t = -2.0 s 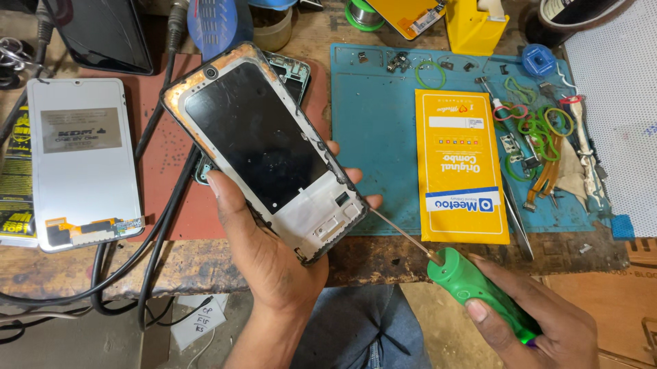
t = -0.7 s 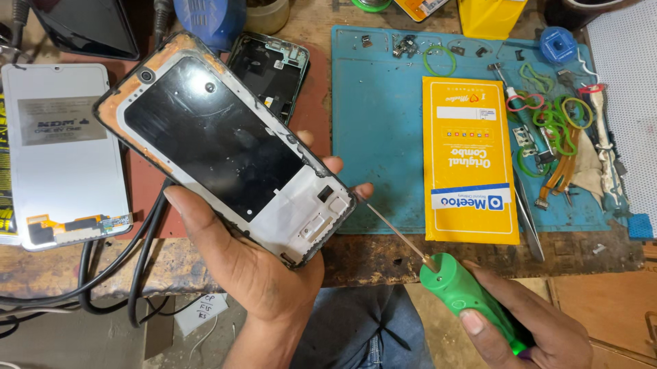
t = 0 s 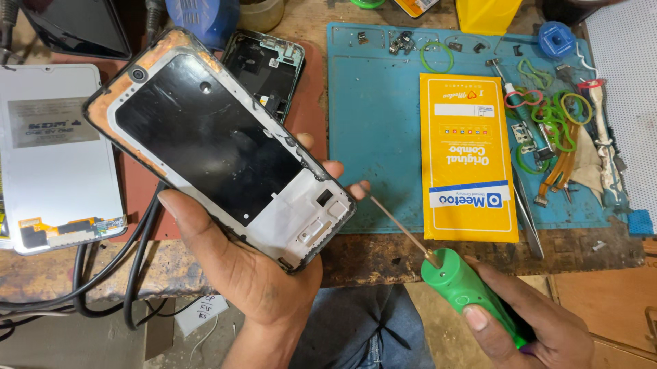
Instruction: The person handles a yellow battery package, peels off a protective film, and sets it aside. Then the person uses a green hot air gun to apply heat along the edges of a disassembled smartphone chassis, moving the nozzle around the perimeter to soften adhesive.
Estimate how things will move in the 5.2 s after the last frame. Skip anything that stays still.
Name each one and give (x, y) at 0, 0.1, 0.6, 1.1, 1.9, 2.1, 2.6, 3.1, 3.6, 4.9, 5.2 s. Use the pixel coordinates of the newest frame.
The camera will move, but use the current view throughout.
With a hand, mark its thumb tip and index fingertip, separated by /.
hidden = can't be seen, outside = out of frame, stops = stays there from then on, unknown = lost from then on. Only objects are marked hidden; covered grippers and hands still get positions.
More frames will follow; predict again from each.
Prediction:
smartphone frame with black and silver inner plate: (219, 151) (220, 150) (225, 147) (245, 150) (231, 149) (238, 148) (258, 154) (266, 154) (275, 155) (293, 157) (278, 151)
green handheld tool with thin metal rod: (467, 293) (461, 298) (458, 293) (449, 287) (449, 284) (446, 282) (445, 279) (442, 273) (440, 261) (445, 242) (442, 262)
left hand: (148, 198)/(261, 128) (149, 197)/(261, 127) (156, 196)/(264, 128) (173, 188)/(291, 134) (163, 196)/(279, 134) (170, 195)/(288, 138) (185, 191)/(308, 141) (204, 189)/(313, 141) (207, 189)/(326, 155) (226, 192)/(326, 153) (214, 195)/(319, 151)
right hand: (470, 309)/(482, 267) (465, 312)/(477, 268) (462, 313)/(472, 269) (457, 308)/(467, 263) (458, 305)/(468, 263) (455, 300)/(468, 258) (453, 297)/(462, 253) (451, 292)/(462, 248) (450, 280)/(459, 238) (457, 262)/(467, 220) (454, 280)/(463, 235)

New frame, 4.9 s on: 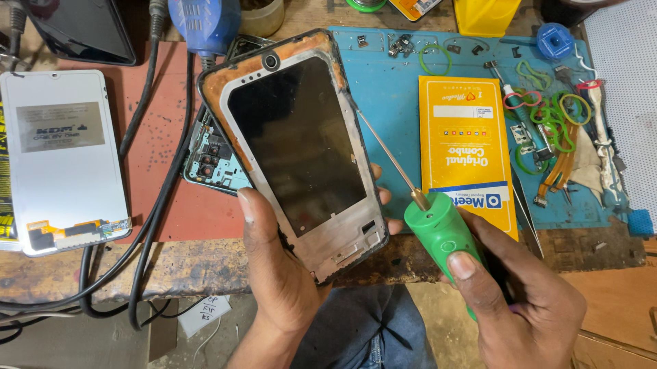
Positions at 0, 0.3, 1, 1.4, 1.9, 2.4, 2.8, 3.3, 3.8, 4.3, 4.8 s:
smartphone frame with black and silver inner plate: (298, 156) (284, 150) (277, 151) (284, 153) (277, 146) (275, 140) (275, 143) (274, 142) (279, 141) (280, 145) (238, 154)
green handheld tool with thin metal rod: (448, 241) (445, 261) (545, 363) (593, 350) outside outside outside outside outside outside outside
left hand: (233, 190)/(331, 152) (221, 192)/(324, 149) (213, 174)/(317, 138) (221, 172)/(322, 138) (218, 172)/(311, 131) (218, 170)/(307, 133) (216, 171)/(307, 132) (215, 169)/(308, 132) (216, 170)/(312, 128) (222, 174)/(315, 134) (170, 196)/(262, 146)
right hand: (460, 260)/(470, 220) (457, 278)/(466, 234) (541, 357)/(538, 331) (583, 361)/(582, 355) outside outside outside outside outside/(594, 348) outside/(612, 365) outside/(595, 366)

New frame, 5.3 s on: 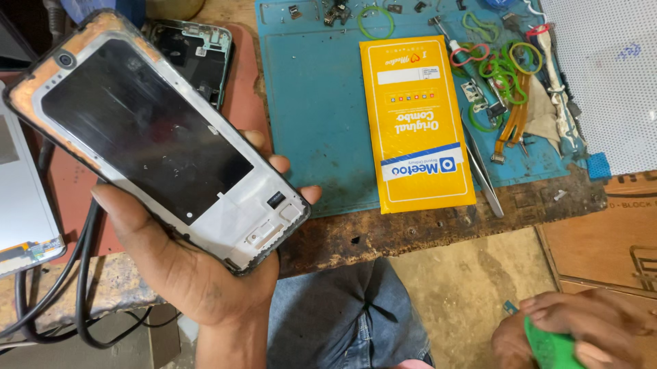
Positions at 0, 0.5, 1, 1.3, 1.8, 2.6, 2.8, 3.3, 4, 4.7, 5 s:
smartphone frame with black and silver inner plate: (158, 144) (158, 139) (252, 179) (190, 133) (178, 140) (160, 145) (161, 144) (163, 148) (158, 147) (160, 147) (163, 146)
green handheld tool with thin metal rod: (551, 347) (572, 342) (584, 326) (598, 280) (485, 288) (434, 292) (434, 291) (431, 289) (427, 285) (423, 281) (420, 285)
left hand: (82, 200)/(190, 130) (87, 195)/(200, 132) (162, 182)/(271, 122) (117, 192)/(230, 130) (112, 199)/(221, 129) (90, 208)/(213, 122) (95, 207)/(213, 122) (93, 204)/(212, 125) (88, 209)/(212, 125) (89, 207)/(219, 126) (95, 209)/(216, 128)
right hand: (581, 336)/(560, 313) (585, 334)/(569, 312) (538, 278)/(554, 257) (564, 282)/(610, 272) (481, 309)/(495, 266) (430, 306)/(442, 260) (429, 305)/(443, 259) (426, 305)/(442, 257) (421, 299)/(441, 255) (416, 296)/(442, 254) (415, 300)/(432, 254)

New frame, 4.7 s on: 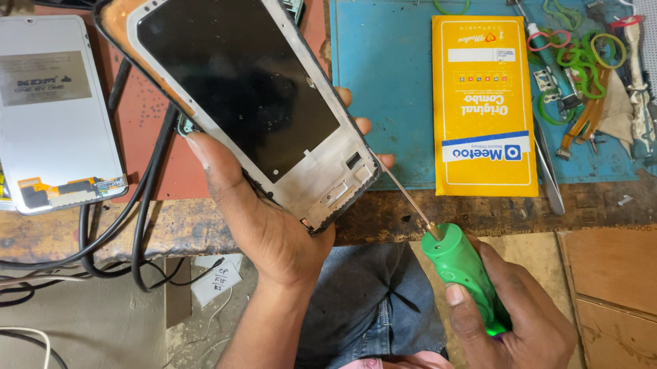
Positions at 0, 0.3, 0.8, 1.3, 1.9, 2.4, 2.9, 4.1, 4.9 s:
smartphone frame with black and silver inner plate: (241, 94) (242, 95) (230, 95) (223, 91) (223, 93) (223, 96) (230, 101) (290, 103) (323, 110)
green handheld tool with thin metal rod: (460, 271) (458, 274) (459, 279) (461, 277) (455, 275) (454, 271) (453, 269) (433, 278) (449, 272)
left hand: (176, 142)/(293, 83) (179, 145)/(288, 85) (171, 146)/(277, 85) (166, 144)/(279, 82) (165, 150)/(271, 84) (164, 152)/(277, 88) (166, 150)/(282, 90) (219, 137)/(336, 102) (254, 142)/(359, 120)
right hand: (453, 284)/(483, 247) (452, 287)/(473, 244) (450, 292)/(474, 251) (456, 291)/(475, 248) (448, 286)/(470, 245) (447, 283)/(470, 241) (444, 282)/(466, 238) (432, 296)/(448, 240) (455, 289)/(464, 222)

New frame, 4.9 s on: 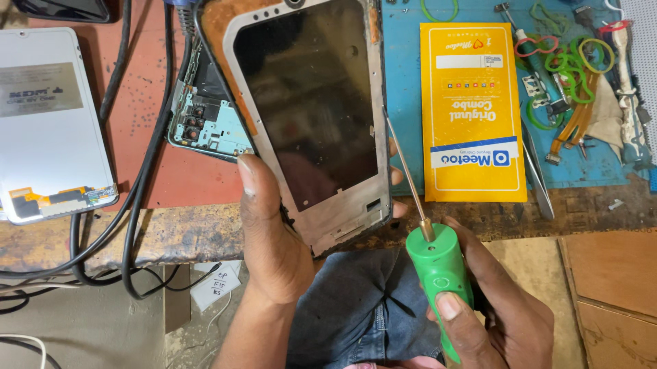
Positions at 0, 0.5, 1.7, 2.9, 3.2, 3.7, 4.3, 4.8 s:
smartphone frame with black and silver inner plate: (308, 117) (325, 132) (340, 197) stops
green handheld tool with thin metal rod: (441, 277) (438, 286) (445, 312) (449, 299) (439, 295) (434, 294) (452, 281) (444, 295)
left hand: (235, 151)/(347, 126) (250, 175)/(358, 139) (265, 255)/(346, 161) (252, 251)/(341, 165) (246, 241)/(345, 163) (249, 236)/(349, 162) (254, 239)/(360, 185) (255, 239)/(349, 162)
right hand: (448, 293)/(457, 226) (444, 304)/(456, 231) (458, 339)/(457, 253) (456, 322)/(469, 240) (443, 318)/(456, 242) (436, 316)/(452, 241) (453, 309)/(470, 242) (446, 319)/(461, 249)

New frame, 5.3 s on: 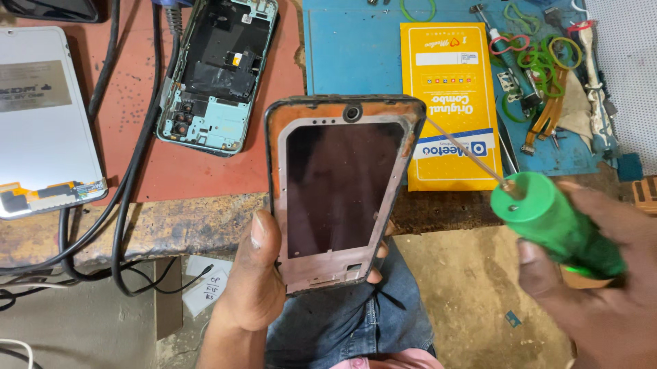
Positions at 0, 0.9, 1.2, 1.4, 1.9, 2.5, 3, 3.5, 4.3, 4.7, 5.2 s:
smartphone frame with black and silver inner plate: (338, 191) (359, 202) (363, 205) (362, 205) (355, 203) (358, 203) (374, 202) (396, 232) (456, 22) (361, 50) (272, 68)
green handheld tool with thin metal rod: (551, 222) (620, 183) (615, 182) (611, 182) (610, 186) (607, 192) (626, 196) (522, 151) (603, 111) (492, 141) (468, 267)
left hand: (253, 213)/(350, 186) (265, 218)/(365, 199) (265, 218)/(361, 201) (265, 218)/(365, 204) (260, 219)/(355, 201) (261, 213)/(364, 200) (303, 190)/(369, 194) (388, 212)/(368, 266) (189, 30)/(418, 43) (268, 80)/(431, 70) (194, 111)/(331, 56)
right hand: (533, 260)/(542, 212) (629, 219)/(603, 185) (626, 216)/(600, 186) (613, 210)/(588, 187) (605, 213)/(585, 190) (620, 238)/(587, 191) (579, 213)/(592, 181) (462, 212)/(463, 166) (538, 97)/(569, 78) (451, 134)/(445, 105) (467, 288)/(469, 232)

